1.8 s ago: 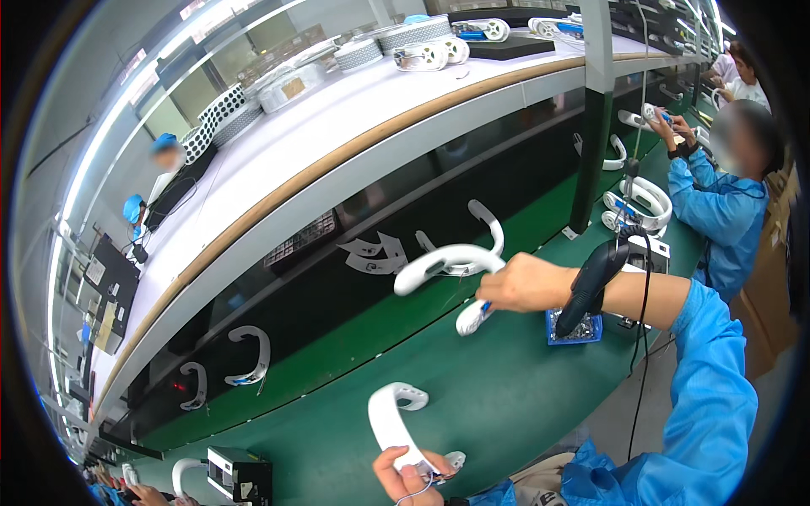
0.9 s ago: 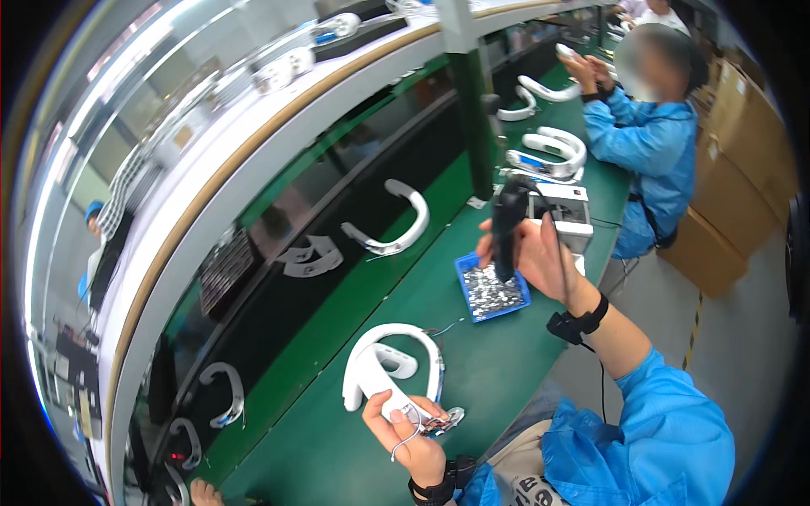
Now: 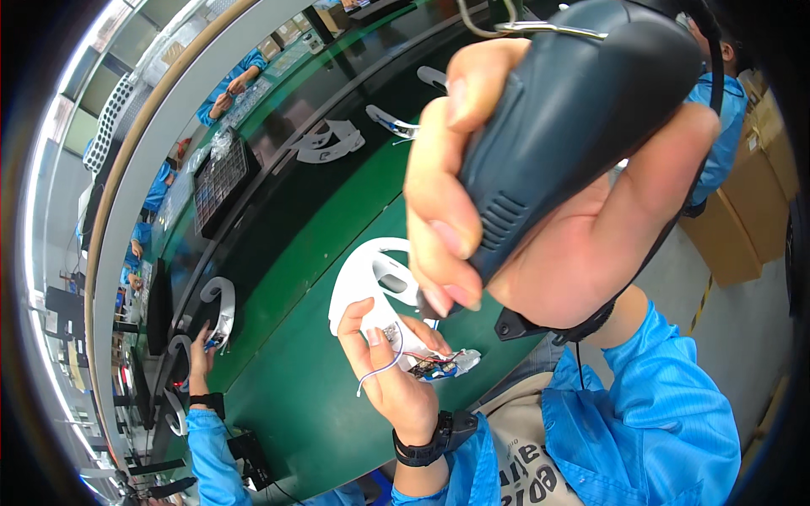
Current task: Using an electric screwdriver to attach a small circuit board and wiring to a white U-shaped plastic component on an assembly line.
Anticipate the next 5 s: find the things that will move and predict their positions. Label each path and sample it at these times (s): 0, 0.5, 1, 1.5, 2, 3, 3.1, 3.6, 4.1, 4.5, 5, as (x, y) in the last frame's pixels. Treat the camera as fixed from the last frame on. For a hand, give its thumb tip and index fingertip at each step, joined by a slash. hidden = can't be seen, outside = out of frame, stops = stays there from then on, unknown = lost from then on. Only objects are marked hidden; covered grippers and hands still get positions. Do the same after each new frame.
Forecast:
white U-shaped plastic housing with wires: (362, 288) (367, 292) (401, 345) (412, 354) (419, 356) (420, 357) (420, 357) (426, 357) (427, 369) stops
black corded electric screwdriver: (563, 139) (490, 153) (462, 168) (453, 169) (448, 170) (422, 179) (422, 179) (409, 183) (160, 220) (120, 289) (122, 285)
left hand: (369, 329)/(370, 301) (373, 329)/(372, 297) (368, 330)/(365, 302) (367, 332)/(363, 304) (369, 332)/(366, 302) (371, 332)/(366, 303) (373, 333)/(369, 303) (377, 335)/(366, 303) (386, 342)/(381, 320) (399, 351)/(402, 334) (386, 348)/(374, 311)
right hand: (722, 158)/(458, 76) (672, 170)/(353, 138) (649, 222)/(323, 193) (615, 254)/(298, 220) (593, 270)/(300, 232) (481, 307)/(276, 253) (476, 310)/(275, 253) (416, 324)/(265, 262) (246, 399)/(201, 300) (114, 378)/(194, 333) (103, 326)/(210, 326)

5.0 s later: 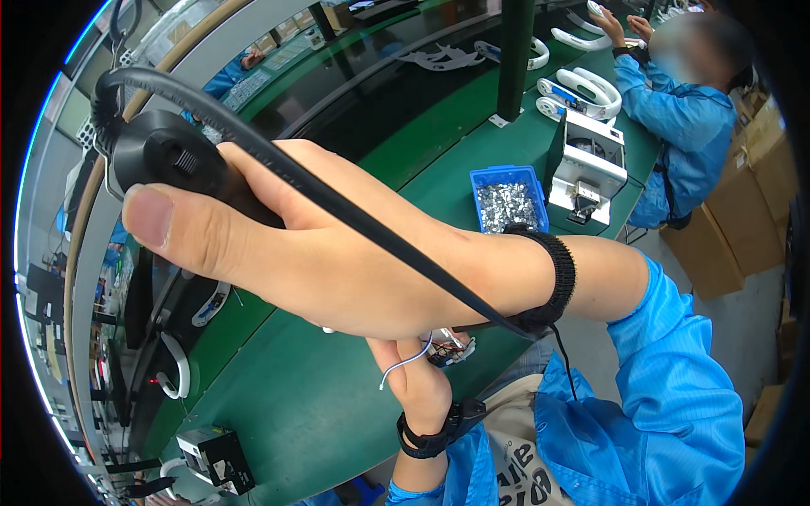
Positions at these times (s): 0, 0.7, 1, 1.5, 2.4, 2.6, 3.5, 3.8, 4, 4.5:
white U-shaped plastic housing with wires: (445, 344) (448, 350) (448, 358) (447, 362) (445, 372) (510, 334) (449, 316) (436, 316) (424, 327) (430, 317)
black corded electric screwdriver: (177, 164) (163, 187) (159, 181) (374, 249) (687, 158) (673, 155) (719, 209) (751, 355) (717, 408) (702, 447)
left hand: (404, 324)/(389, 289) (403, 329)/(382, 291) (400, 336)/(394, 307) (429, 346)/(419, 330) (450, 371)/(428, 347) (464, 368)/(441, 345) (483, 361)/(462, 337) (489, 364)/(472, 334) (482, 376)/(462, 345) (485, 372)/(469, 343)
right hand: (131, 212)/(244, 264) (125, 255)/(233, 279) (117, 271)/(227, 292) (349, 431)/(267, 307) (748, 176)/(673, 128) (728, 164)/(649, 131) (775, 206)/(706, 188) unknown

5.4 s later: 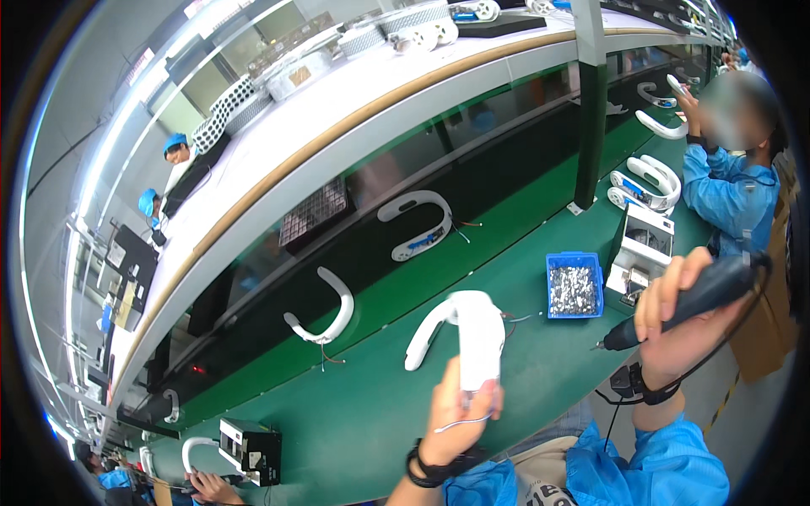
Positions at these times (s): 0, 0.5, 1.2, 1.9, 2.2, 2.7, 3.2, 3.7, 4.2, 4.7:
white U-shaped plastic housing with wires: (478, 331) (388, 216) (454, 229) stops
white U-shaped plastic housing with wires: (443, 218) (443, 218) (463, 181) (634, 110) (510, 313) (482, 356) (481, 359) (478, 345) stops
black corded electric screwdriver: (690, 299) (649, 275) (641, 235) (565, 273) stops
left hand: (490, 376)/(487, 358) (367, 280)/(362, 268) (476, 205)/(466, 196) (352, 268)/(382, 248) (419, 368)/(432, 351) (489, 407)/(486, 385) (498, 413)/(494, 394) (495, 394)/(490, 373) (505, 393)/(499, 368) (498, 396)/(495, 365)
right hand: (746, 283)/(684, 283) (674, 294)/(617, 291) (654, 290)/(609, 281) (630, 293)/(636, 280) (567, 310)/(563, 297) (559, 309)/(559, 298) (578, 299)/(576, 289) (595, 312)/(589, 306) (514, 395)/(511, 388) (519, 392)/(511, 386)

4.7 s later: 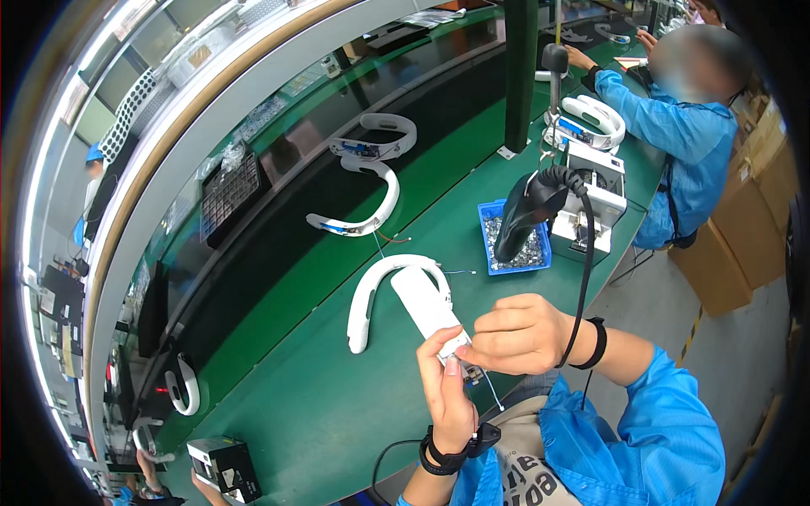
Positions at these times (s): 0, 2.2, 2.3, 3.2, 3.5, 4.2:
white U-shaped plastic housing with wires: (424, 305) (433, 300) (433, 301) (416, 278) (410, 271) (437, 295)
black corded electric screwdriver: (528, 213) (661, 238) (656, 245) (530, 305) (543, 303) (653, 176)
left hand: (458, 364)/(447, 328) (464, 345)/(462, 327) (463, 346)/(461, 329) (478, 351)/(461, 328) (482, 354)/(461, 331) (467, 344)/(461, 321)
right hand: (481, 355)/(471, 351) (709, 207)/(593, 238) (692, 219)/(584, 249) (454, 337)/(437, 319) (530, 312)/(458, 283) (707, 197)/(615, 180)

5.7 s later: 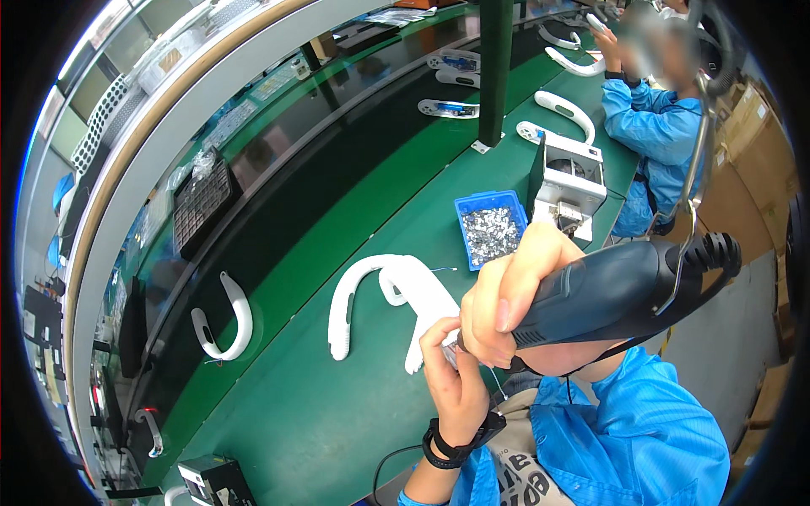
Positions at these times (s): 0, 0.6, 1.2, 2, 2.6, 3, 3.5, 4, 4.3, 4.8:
white U-shaped plastic housing with wires: (370, 264) (370, 264) (370, 264) (370, 264) (373, 266) (339, 317) (388, 318) (396, 326) (413, 325) (409, 332)
white U-shaped plastic housing with wires: (421, 290) (397, 313) (413, 384) (366, 171) (415, 155) stops
black corded electric screwdriver: (589, 297) outside (670, 355) (622, 232) (529, 181) stops
left hand: (461, 345)/(454, 322) (472, 335)/(462, 313) (466, 331)/(460, 319) (329, 200)/(318, 189) (425, 283)/(415, 262) (371, 346)/(367, 325) (411, 369)/(402, 363) (445, 376)/(417, 361) (459, 380)/(432, 355) (439, 387)/(423, 360)
right hand: (589, 296)/(512, 336) (625, 341)/(473, 328) (687, 253)/(558, 248) (608, 260)/(550, 253) (542, 243)/(554, 218) (492, 252)/(493, 244) (496, 255)/(493, 244) (503, 274)/(499, 276) (471, 332)/(471, 345) (462, 378)/(465, 376)

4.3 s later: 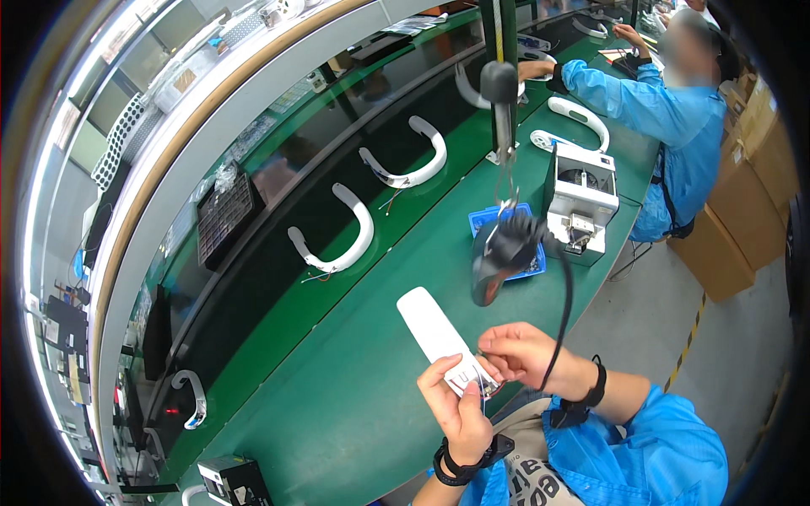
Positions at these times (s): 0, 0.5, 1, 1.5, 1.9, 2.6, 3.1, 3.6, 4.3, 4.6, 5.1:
white U-shaped plastic housing with wires: (433, 330) (429, 337) (434, 336) (431, 340) (427, 312) (437, 310) (428, 290) (423, 294) (416, 298) (470, 408) (464, 411)
black corded electric screwdriver: (502, 257) (502, 257) (502, 257) (573, 189) (602, 189) (627, 224) (565, 294) (508, 343) (503, 353) (451, 365) (425, 374)
left hand: (474, 383)/(449, 359) (455, 389)/(441, 363) (455, 383)/(439, 354) (457, 382)/(442, 359) (452, 363)/(440, 339) (455, 352)/(446, 328) (460, 362)/(445, 337) (456, 380)/(443, 358) (453, 383)/(447, 363) (449, 387)/(442, 363) (445, 389)/(441, 377)
right hand: (488, 337)/(487, 349) (477, 381)/(480, 378) (528, 301)/(562, 273) (558, 191)/(548, 174) (655, 172)/(585, 176) (707, 194)/(582, 221) (631, 288)/(474, 358) (573, 442)/(427, 417) (579, 383)/(424, 412) (534, 418)/(408, 418) (538, 434)/(409, 419)

